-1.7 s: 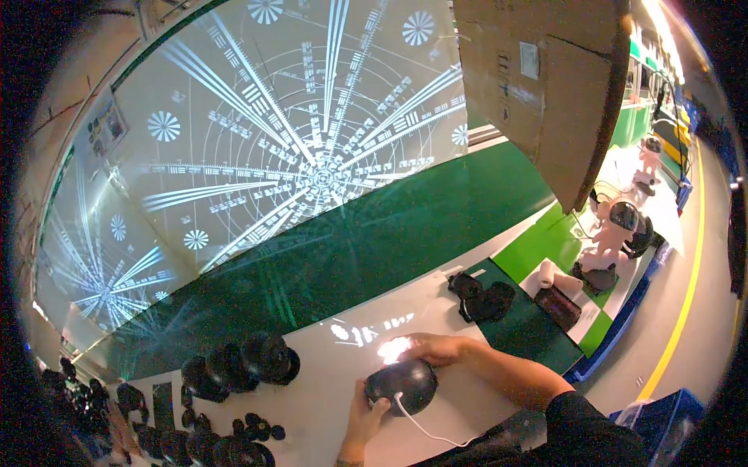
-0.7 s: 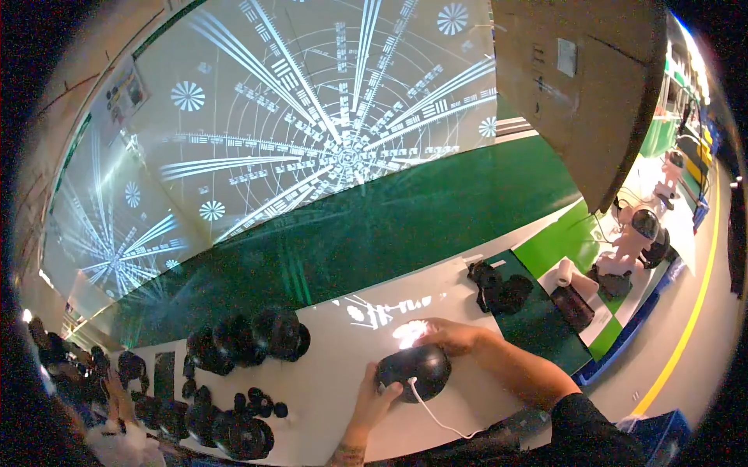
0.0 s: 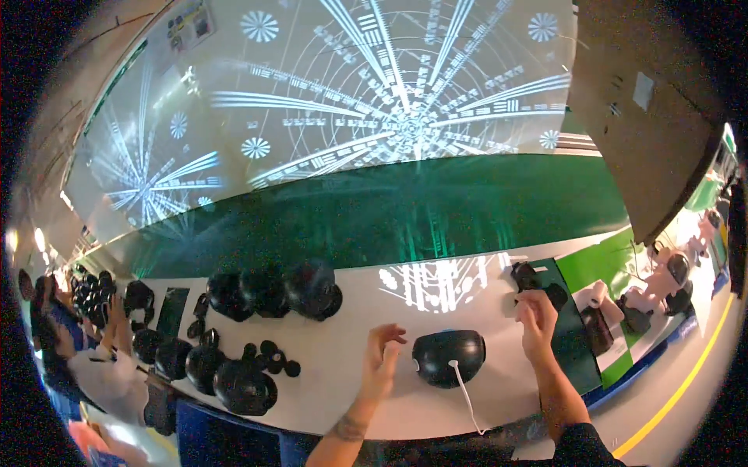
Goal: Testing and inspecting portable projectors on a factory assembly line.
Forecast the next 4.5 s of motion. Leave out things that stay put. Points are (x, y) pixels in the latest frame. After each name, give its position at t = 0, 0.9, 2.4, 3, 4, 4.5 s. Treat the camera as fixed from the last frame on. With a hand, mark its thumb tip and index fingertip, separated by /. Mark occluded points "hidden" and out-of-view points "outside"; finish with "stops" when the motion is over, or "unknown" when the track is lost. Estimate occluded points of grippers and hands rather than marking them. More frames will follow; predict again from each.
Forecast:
black spherical projector with white cable: (449, 357) (449, 357) (444, 366) stops
left hand: (396, 342)/(397, 328) (353, 354)/(344, 345) (431, 409)/(424, 344) (424, 409)/(423, 346) (423, 402)/(426, 345) (410, 423)/(420, 346)
right hand: (517, 307)/(516, 297) (539, 305)/(526, 304) (475, 390)/(456, 332) (471, 392)/(459, 332) (474, 401)/(455, 332) (473, 399)/(457, 332)

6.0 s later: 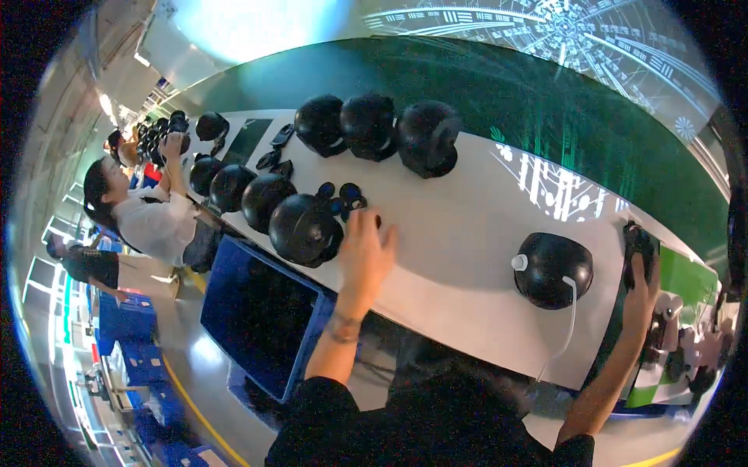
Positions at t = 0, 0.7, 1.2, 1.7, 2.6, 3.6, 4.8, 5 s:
black plastic slide tray: (635, 257) (628, 246) (571, 205) (552, 205) (561, 200) (545, 200) stops
small round black slide disc: (374, 221) (384, 213) (507, 180) (510, 188) (519, 185) (529, 196) (520, 198) (527, 190)
left hand: (396, 228)/(381, 213) (389, 224)/(372, 193) (484, 182)/(488, 159) (485, 179)/(498, 179) (501, 185)/(504, 178) (520, 202)/(513, 189) (507, 197)/(506, 181) (516, 194)/(513, 182)
right hand: (634, 264)/(649, 247) (639, 248)/(641, 227) (581, 205)/(581, 185) (556, 209)/(565, 196) (563, 215)/(568, 207) (551, 225)/(550, 205) stops

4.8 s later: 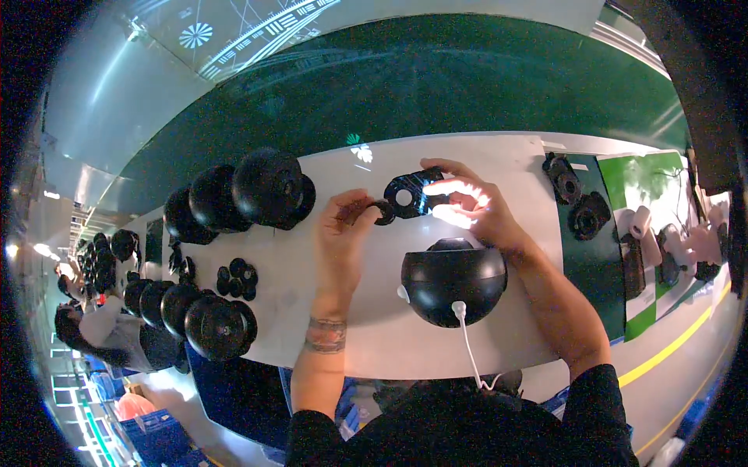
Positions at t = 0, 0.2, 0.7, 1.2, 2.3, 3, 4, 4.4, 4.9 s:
black plastic slide tray: (416, 194) (415, 196) (418, 197) (412, 196) (414, 202) (395, 201) (335, 301) stops
small round black slide disc: (382, 212) (385, 201) (399, 198) (398, 200) hidden (393, 183) (368, 250) (359, 277) (359, 277)
white test slide tray: (402, 292) (402, 292) (402, 292) (402, 292) (402, 292) (402, 292) (403, 292) (357, 297) (295, 274)
left hand: (376, 211)/(368, 194) (383, 204)/(374, 192) (389, 197)/(383, 189) (403, 216)/(391, 194) (390, 210)/(372, 185) (388, 202)/(391, 184) (402, 284)/(396, 285) (332, 292)/(340, 294) (298, 295)/(281, 279)
right hand: (441, 210)/(430, 187) (439, 212)/(428, 189) (436, 217)/(425, 178) (435, 218)/(426, 167) (451, 222)/(447, 203) (437, 216)/(424, 186) (498, 318)/(482, 213) (477, 332)/(475, 235) (482, 331)/(478, 231)

